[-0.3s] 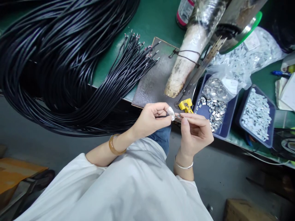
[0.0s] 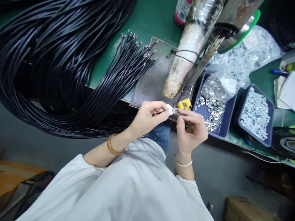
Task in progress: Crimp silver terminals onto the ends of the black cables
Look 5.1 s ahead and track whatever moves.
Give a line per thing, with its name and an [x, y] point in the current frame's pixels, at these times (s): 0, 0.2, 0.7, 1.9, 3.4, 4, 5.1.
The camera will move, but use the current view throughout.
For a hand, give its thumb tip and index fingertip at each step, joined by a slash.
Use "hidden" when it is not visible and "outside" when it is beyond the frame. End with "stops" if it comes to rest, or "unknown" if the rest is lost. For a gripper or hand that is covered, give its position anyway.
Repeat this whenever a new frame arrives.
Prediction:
left hand: [175, 113]/[175, 115] [174, 112]/[174, 114] [173, 108]/[173, 111] [173, 108]/[173, 112] [173, 109]/[173, 111] [174, 110]/[173, 113] [179, 108]/[170, 112]

